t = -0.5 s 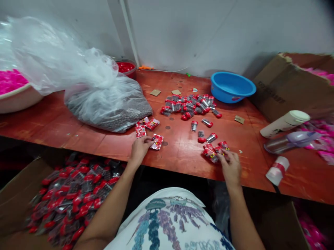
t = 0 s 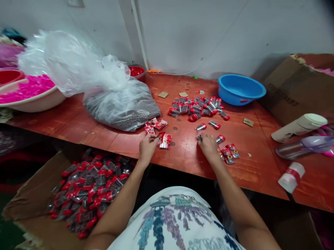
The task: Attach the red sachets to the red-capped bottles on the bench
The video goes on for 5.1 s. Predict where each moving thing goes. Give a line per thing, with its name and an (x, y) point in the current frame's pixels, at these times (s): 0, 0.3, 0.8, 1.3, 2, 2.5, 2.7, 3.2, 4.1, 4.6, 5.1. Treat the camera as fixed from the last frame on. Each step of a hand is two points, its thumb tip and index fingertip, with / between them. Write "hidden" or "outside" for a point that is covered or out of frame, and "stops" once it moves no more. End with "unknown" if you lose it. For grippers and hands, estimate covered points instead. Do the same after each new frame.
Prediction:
red printed sachet: (165, 141) (169, 138) (173, 146) (177, 143) (181, 139) (179, 141) (178, 142) (177, 144) (181, 143) stops
small red-capped bottle: (199, 138) (191, 145) (192, 148) (191, 150) (188, 152) (190, 153) (191, 153) (189, 153) (191, 154) stops
left hand: (160, 139)/(158, 138) (171, 145)/(168, 139) (175, 143)/(174, 142) (179, 142)/(177, 141) (183, 145)/(178, 137) (185, 147)/(181, 141) (186, 149)/(182, 142) (185, 148)/(182, 138) (187, 150)/(182, 142) stops
right hand: (201, 139)/(202, 137) (193, 153)/(186, 150) (192, 152)/(192, 142) (187, 155)/(191, 143) (185, 158)/(188, 147) (188, 159)/(189, 147) (188, 158)/(189, 148) (188, 159)/(188, 148) (189, 158)/(190, 150) (189, 159)/(189, 152) (189, 158)/(191, 149)

